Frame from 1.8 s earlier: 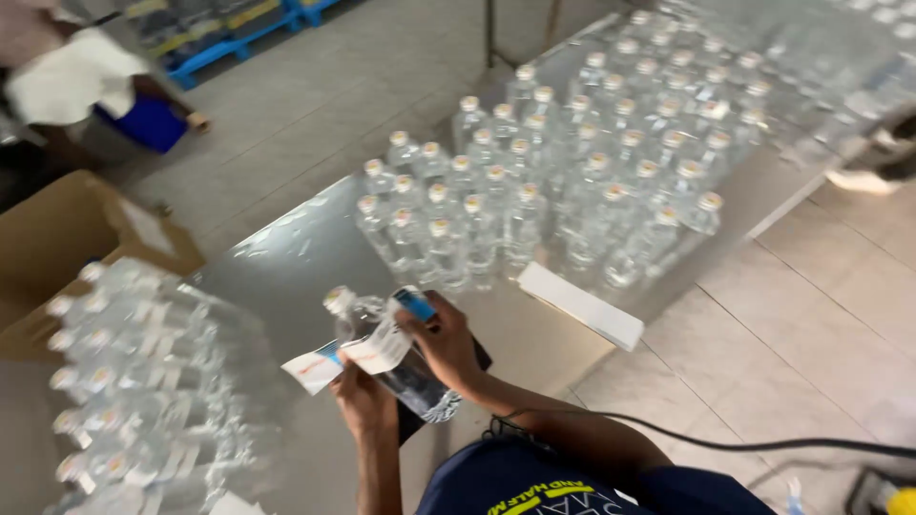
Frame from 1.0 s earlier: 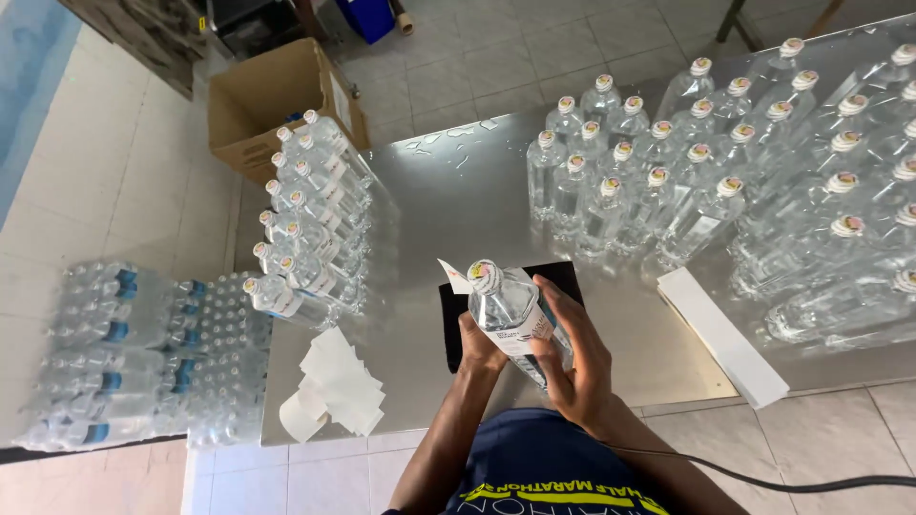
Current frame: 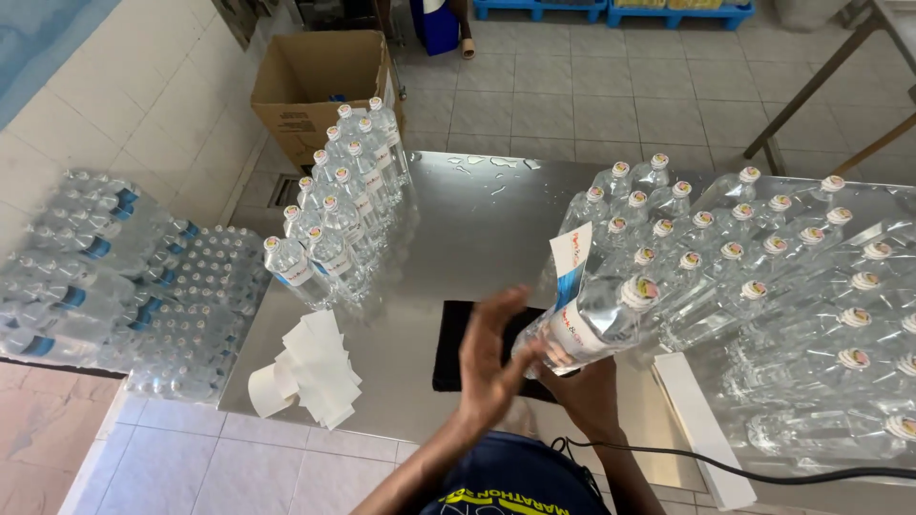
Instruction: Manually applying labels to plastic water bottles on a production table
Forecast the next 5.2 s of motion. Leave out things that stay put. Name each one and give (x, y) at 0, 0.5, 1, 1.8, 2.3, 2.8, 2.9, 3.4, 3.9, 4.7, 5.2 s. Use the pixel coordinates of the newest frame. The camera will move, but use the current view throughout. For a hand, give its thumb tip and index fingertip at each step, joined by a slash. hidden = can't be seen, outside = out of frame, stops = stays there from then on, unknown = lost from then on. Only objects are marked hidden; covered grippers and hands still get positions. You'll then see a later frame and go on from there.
clear plastic water bottle: (584, 329) (527, 369) (489, 334) (438, 232) (423, 151) (413, 158) stops
clear plastic water bottle: (575, 222) (575, 222) (575, 222) (575, 222) (575, 222) (575, 222) (575, 222) (575, 222) (552, 232) (528, 346) (523, 344)
white and blue bottle label: (575, 326) (522, 354) (454, 259) (425, 218) (424, 146) (413, 152) (405, 149) stops
white and blue bottle label: hidden hidden hidden hidden hidden hidden hidden hidden hidden (687, 413) (698, 389)
left hand: (541, 344)/(519, 298) (569, 428)/(540, 328) (520, 455)/(533, 344) (468, 295)/(442, 256) (444, 195)/(408, 175) (408, 230)/(436, 225) (406, 225)/(431, 222) (560, 242)/(550, 202) (548, 253)/(519, 202) (524, 324)/(501, 314) (486, 351)/(456, 330)
right hand: (531, 358)/(554, 324) (515, 396)/(529, 332) (506, 417)/(510, 326) (515, 358)/(540, 301) (549, 391)/(563, 355) (555, 395)/(559, 371) (556, 398)/(561, 375) (616, 392)/(617, 376) (671, 442)/(681, 428) (676, 426)/(687, 417) (718, 419)/(715, 410)

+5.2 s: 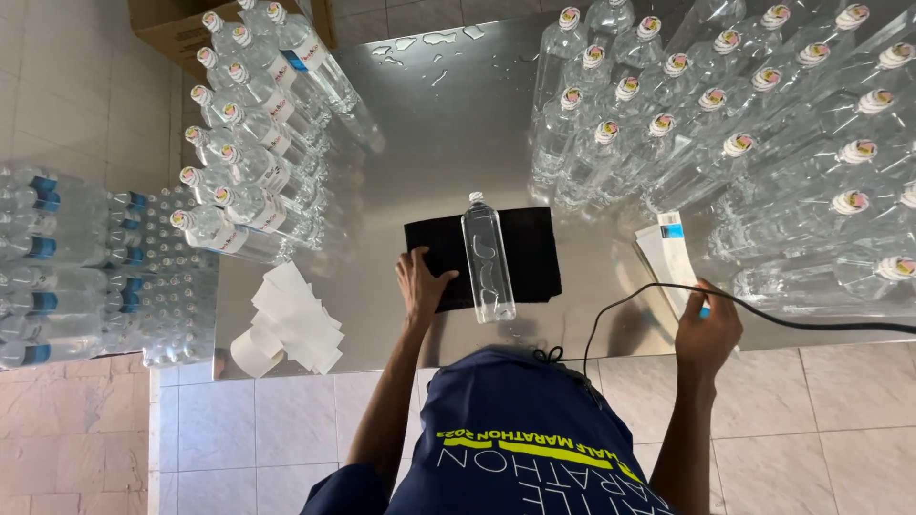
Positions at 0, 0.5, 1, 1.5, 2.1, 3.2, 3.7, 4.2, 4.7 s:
white and blue bottle label: (680, 262) (569, 239) (497, 257) (502, 275) (484, 280) (505, 233) (583, 267) (544, 257) (567, 249)
left hand: (460, 266)/(426, 251) (440, 251)/(437, 241) (480, 217)/(452, 176) (490, 257)/(485, 218) (434, 236)/(460, 233) (491, 277)/(494, 250) (550, 297)/(552, 267) (469, 243)/(480, 242) (479, 250)/(489, 254)
right hand: (701, 288)/(698, 280) (607, 249)/(603, 224) (511, 239)/(491, 228) (503, 260)/(501, 246) (493, 280)/(470, 257) (532, 247)/(540, 224) (570, 286)/(553, 282) (563, 287)/(544, 266) (544, 281)/(548, 243)

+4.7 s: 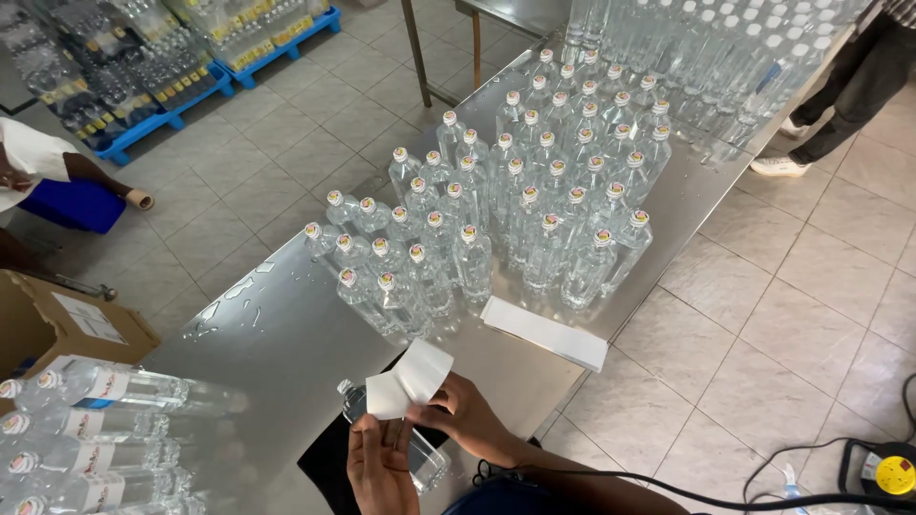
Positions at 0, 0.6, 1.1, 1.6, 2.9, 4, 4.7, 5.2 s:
white and blue bottle label: (422, 370) (440, 361) (436, 366) (412, 370) (429, 361) (330, 386) (375, 448) (367, 426)
white label backing paper: (385, 395) (378, 401) (363, 403) (344, 411) (322, 449) hidden hidden hidden
left hand: (363, 424)/(374, 420) (358, 435)/(378, 398) (368, 420)/(389, 402) (354, 425)/(378, 416) (315, 462)/(322, 439) (320, 505)/(295, 480) (335, 463)/(351, 436) (366, 458)/(361, 468)
right hand: (411, 412)/(400, 379) (442, 381)/(443, 375) (453, 371)/(452, 368) (433, 395)/(404, 371) (439, 359)/(436, 346) (369, 426)/(332, 413) (365, 422)/(370, 424) (381, 416)/(387, 420)

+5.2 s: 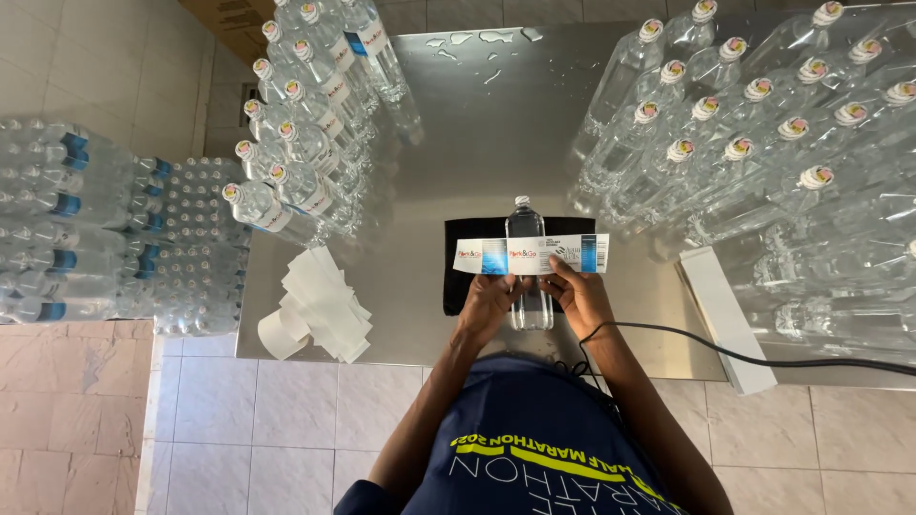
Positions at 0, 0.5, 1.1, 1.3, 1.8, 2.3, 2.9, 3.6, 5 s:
clear plastic water bottle: (528, 269) (528, 269) (528, 269) (528, 269) (528, 269) (528, 261) (526, 254) (540, 308) (728, 295)
white and blue bottle label: (531, 255) (528, 229) (528, 201) (529, 199) (529, 204) (523, 206) (520, 236) (547, 319) (780, 300)
left hand: (510, 276)/(504, 279) (510, 233)/(503, 246) (516, 217)/(505, 233) (516, 215)/(506, 232) (516, 216)/(505, 233) (501, 222)/(499, 254) (472, 209)/(498, 199) (516, 235)/(529, 226) (635, 286)/(593, 207)
right hand: (548, 257)/(546, 264) (550, 238)/(556, 247) (553, 229)/(562, 233) (554, 231)/(563, 235) (551, 235)/(558, 240) (542, 222)/(549, 235) (551, 202)/(602, 153) (563, 243)/(535, 214) (601, 329)/(630, 268)

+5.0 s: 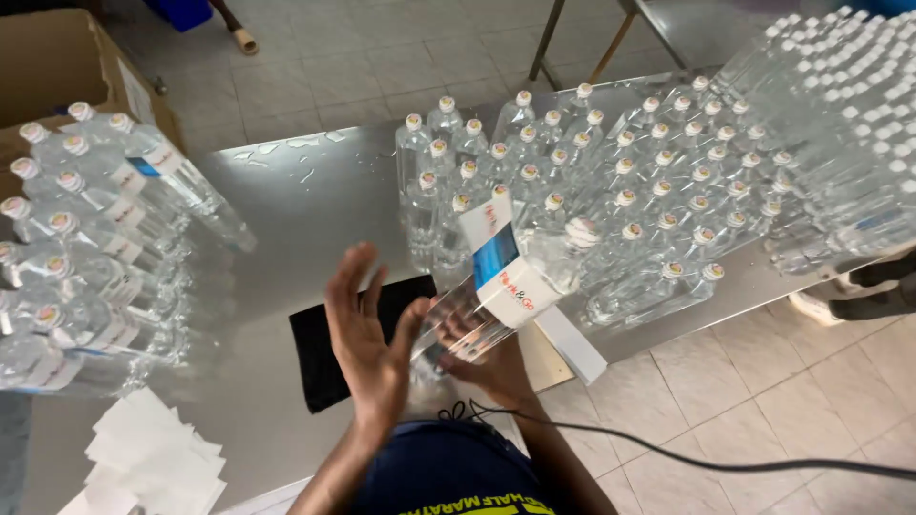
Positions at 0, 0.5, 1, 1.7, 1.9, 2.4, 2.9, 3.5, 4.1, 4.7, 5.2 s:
clear plastic water bottle: (508, 298) (475, 337) (420, 406) (297, 417) (263, 405) (190, 226) (167, 195) stops
clear plastic water bottle: (422, 222) (422, 222) (422, 222) (422, 222) (422, 222) (422, 222) (422, 222) (422, 222) (401, 224) (406, 306) (382, 330)
white and blue bottle label: (511, 283) (469, 278) (455, 374) (283, 400) (246, 397) (183, 226) (155, 188) stops
left hand: (428, 310)/(378, 259) (501, 371)/(451, 294) (440, 493)/(402, 391) (355, 466)/(288, 344) (320, 437)/(285, 388) (240, 239)/(197, 235) (228, 235)/(212, 256) (242, 234)/(240, 222) (419, 237)/(384, 195) (396, 309)/(378, 295) (347, 319)/(331, 315)
right hand: (439, 363)/(449, 304) (450, 331)/(453, 271) (436, 392)/(425, 326) (384, 421)/(349, 333) (323, 426)/(305, 326) (437, 377)/(449, 324) (433, 376)/(444, 338) (466, 346)/(472, 320) (514, 378)/(513, 355) (419, 362)/(420, 300) (367, 352)/(388, 327)

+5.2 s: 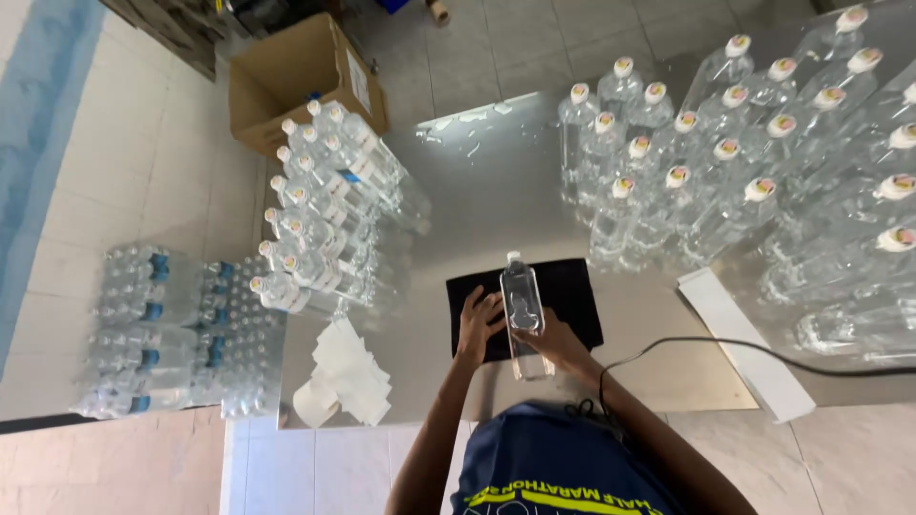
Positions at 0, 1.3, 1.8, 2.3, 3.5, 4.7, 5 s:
white and blue bottle label: hidden hidden hidden hidden (708, 300) (504, 321) (540, 337)
right hand: (510, 333)/(535, 311) (540, 315)/(562, 281) (542, 316)/(558, 283) (534, 311)/(540, 303) (717, 305)/(715, 296) (515, 332)/(521, 309) (551, 345)/(556, 326)

